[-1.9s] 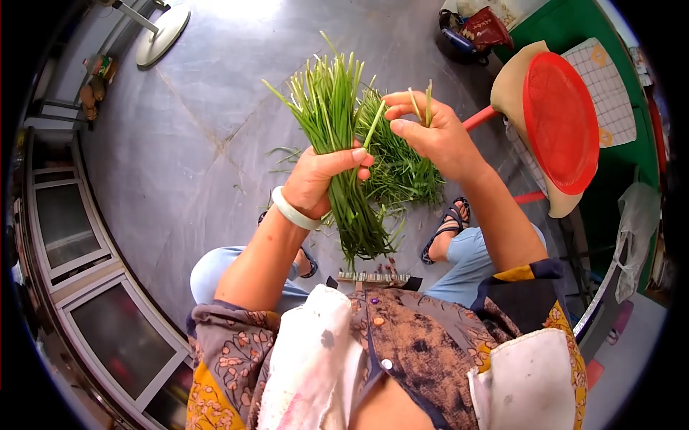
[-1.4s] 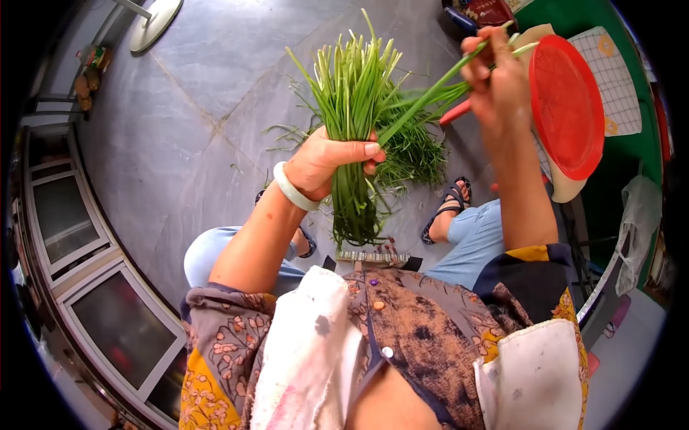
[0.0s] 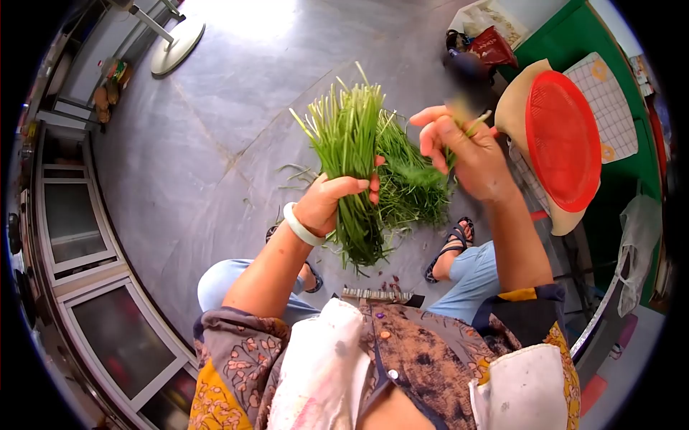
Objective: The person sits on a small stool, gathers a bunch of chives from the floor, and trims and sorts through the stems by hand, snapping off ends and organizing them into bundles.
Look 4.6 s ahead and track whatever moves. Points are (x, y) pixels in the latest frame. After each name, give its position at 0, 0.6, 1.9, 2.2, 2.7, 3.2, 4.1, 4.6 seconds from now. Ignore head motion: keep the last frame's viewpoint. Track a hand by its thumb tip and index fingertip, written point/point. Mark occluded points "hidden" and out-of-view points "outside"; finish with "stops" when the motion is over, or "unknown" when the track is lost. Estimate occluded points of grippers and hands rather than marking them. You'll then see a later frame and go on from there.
large bunch of chives: (352, 172) (380, 173) (289, 166) (358, 179) (355, 170) (346, 173) (351, 175) (367, 178)
small bunch of chives: (458, 134) (400, 154) (530, 143) (469, 163) (422, 148) (458, 132) (430, 142) (426, 156)
left hand: (364, 182)/(381, 162) (385, 194)/(387, 179) (281, 129)/(282, 143) (377, 168)/(380, 164) (385, 171)/(380, 164) (375, 166)/(370, 161) (366, 161)/(363, 154) (385, 177)/(384, 166)
right hand: (441, 121)/(417, 126) (371, 158)/(372, 152) (530, 130)/(519, 131) (456, 160)/(446, 160) (397, 157)/(395, 133) (433, 123)/(438, 108) (413, 149)/(417, 152) (405, 164)/(401, 168)

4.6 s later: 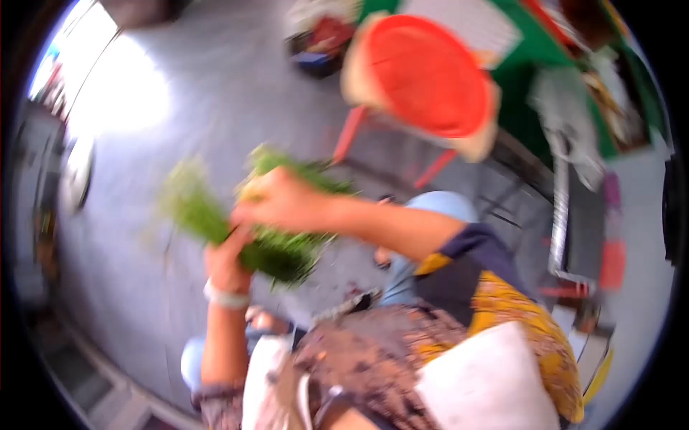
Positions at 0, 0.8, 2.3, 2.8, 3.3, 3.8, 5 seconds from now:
large bunch of chives: (231, 236) (218, 243) (238, 239) (238, 237) (230, 238) (213, 240) (228, 229)
small bunch of chives: (258, 193) (282, 154) (256, 204) (260, 198) (265, 192) stops
left hand: (243, 228)/(240, 217) (232, 234)/(231, 227) (252, 240)/(256, 224) (246, 234)/(251, 216) (238, 230)/(240, 213) (212, 223)/(215, 211) (247, 228)/(245, 220)
right hand: (240, 214)/(245, 216) (254, 165)/(262, 170) (244, 222)/(247, 224) (247, 205)/(245, 206) (246, 191)/(245, 195) (247, 195)/(245, 199) (242, 176)/(242, 186)

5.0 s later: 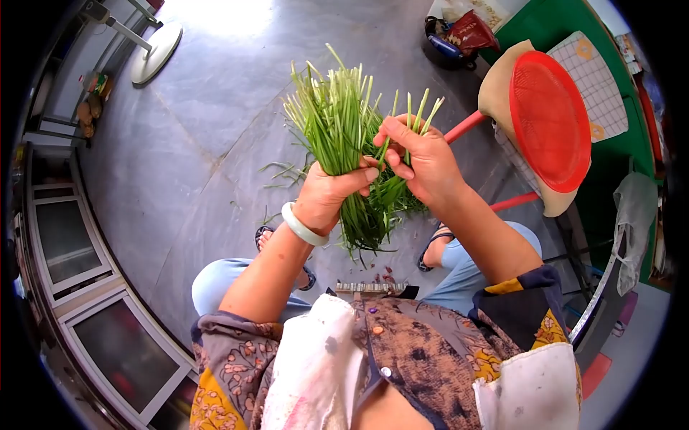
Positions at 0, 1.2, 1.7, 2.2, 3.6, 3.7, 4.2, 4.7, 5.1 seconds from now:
large bunch of chives: (347, 163) (323, 169) (323, 167) (337, 169) (346, 170) (342, 170) (361, 175) (313, 163) (335, 163)
small bunch of chives: (409, 142) (426, 129) (406, 146) (400, 152) (410, 146) (410, 158) (407, 138) (439, 130) (422, 141)
left hand: (370, 172)/(369, 163) (340, 163)/(341, 155) (345, 156)/(348, 157) (361, 168)/(358, 163) (371, 173)/(368, 163) (368, 173)/(368, 163) (385, 191)/(387, 179) (325, 151)/(328, 143) (365, 165)/(360, 161)
right hand: (393, 119)/(387, 129) (409, 124)/(408, 119) (377, 152)/(377, 159) (373, 160)/(368, 169) (388, 139)/(384, 153) (405, 127)/(394, 141) (378, 139)/(378, 147) (421, 103)/(422, 113) (391, 133)/(393, 138)

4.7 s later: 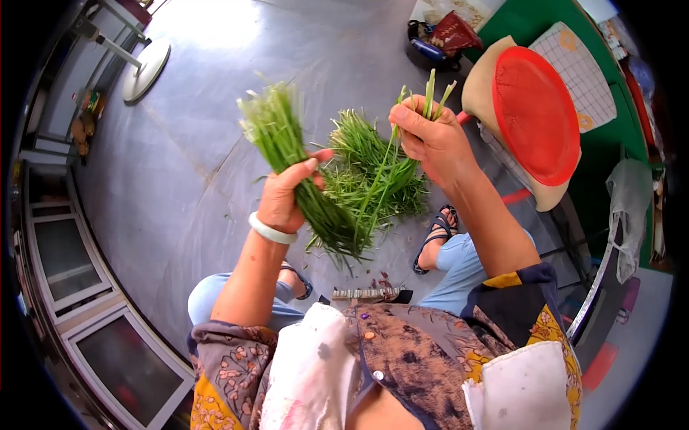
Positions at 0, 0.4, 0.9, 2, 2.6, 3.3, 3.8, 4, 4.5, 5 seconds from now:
large bunch of chives: (298, 174) (319, 174) (312, 183) (322, 180) (318, 180) (317, 181) (325, 182) (329, 185) (318, 187) (305, 184)
small bunch of chives: (418, 134) (402, 147) (380, 155) (384, 156) (384, 157) (411, 130) (382, 158) (411, 141) (470, 113) (497, 107)
left hand: (309, 162)/(312, 154) (348, 174)/(344, 169) (336, 174)/(334, 169) (350, 184)/(348, 169) (345, 179)/(341, 174) (344, 181)/(339, 174) (349, 178)/(348, 170) (352, 189)/(350, 179) (342, 190)/(339, 180) (327, 180)/(323, 172)
right hand: (398, 109)/(400, 119) (371, 140)/(373, 146) (352, 164)/(354, 161) (352, 163)/(350, 175) (360, 166)/(360, 171) (390, 130)/(396, 131) (362, 147)/(361, 158) (417, 90)/(407, 108) (537, 64)/(525, 70) (566, 74)/(560, 79)

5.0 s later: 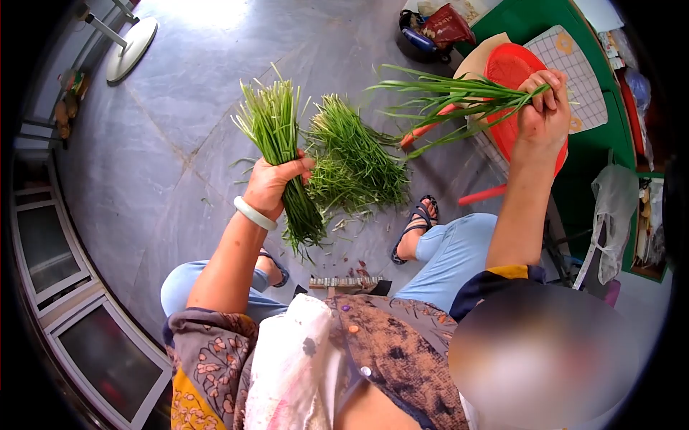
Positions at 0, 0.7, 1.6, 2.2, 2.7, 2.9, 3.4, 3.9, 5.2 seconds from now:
large bunch of chives: (285, 167) (313, 165) (325, 157) (327, 158) (311, 161) (295, 165) (290, 157) (306, 154) (283, 157)
small bunch of chives: (490, 99) (473, 85) (438, 78) (439, 80) (456, 77) (471, 76) (482, 87) (450, 83) (478, 81)
left hand: (309, 163)/(304, 154) (334, 155)/(333, 149) (350, 156)/(345, 150) (351, 158)/(345, 151) (331, 153)/(326, 151) (313, 149)/(306, 147) (314, 150)/(309, 147) (325, 153)/(327, 136) (294, 146)/(297, 127)
right hand: (564, 74)/(558, 77) (548, 60)/(547, 71) (517, 40)/(515, 53) (520, 42)/(516, 52) (543, 49)/(534, 54) (550, 55)/(547, 64) (565, 64)/(555, 62) (442, 59)/(410, 66) (520, 36)/(518, 51)

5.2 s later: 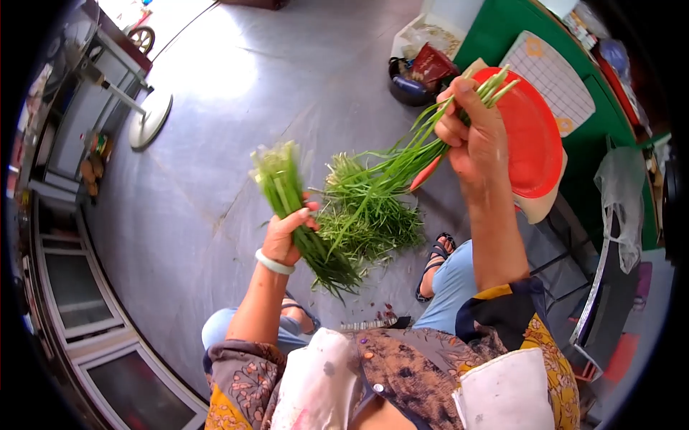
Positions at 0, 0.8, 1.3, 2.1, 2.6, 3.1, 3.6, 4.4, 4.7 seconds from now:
large bunch of chives: (298, 220) (299, 213) (298, 217) (304, 215) (300, 218) (303, 219) (300, 219) (312, 222) (309, 224)
small bunch of chives: (431, 134) (345, 176) (370, 153) (353, 185) (355, 189) (360, 189) (374, 180) (384, 166) (413, 153)
left hand: (305, 210)/(307, 194) (320, 208)/(317, 201) (318, 213)/(314, 205) (325, 212)/(324, 202) (320, 214)/(320, 207) (322, 216)/(321, 209) (319, 213)/(318, 206) (329, 224)/(329, 212) (329, 224)/(327, 214)
right hand: (459, 80)/(460, 94) (318, 183)/(324, 183) (345, 160)/(341, 135) (328, 199)/(330, 205) (327, 204)/(328, 210) (337, 197)/(342, 199) (358, 195)/(370, 191) (390, 117)/(381, 127) (457, 89)/(445, 92)

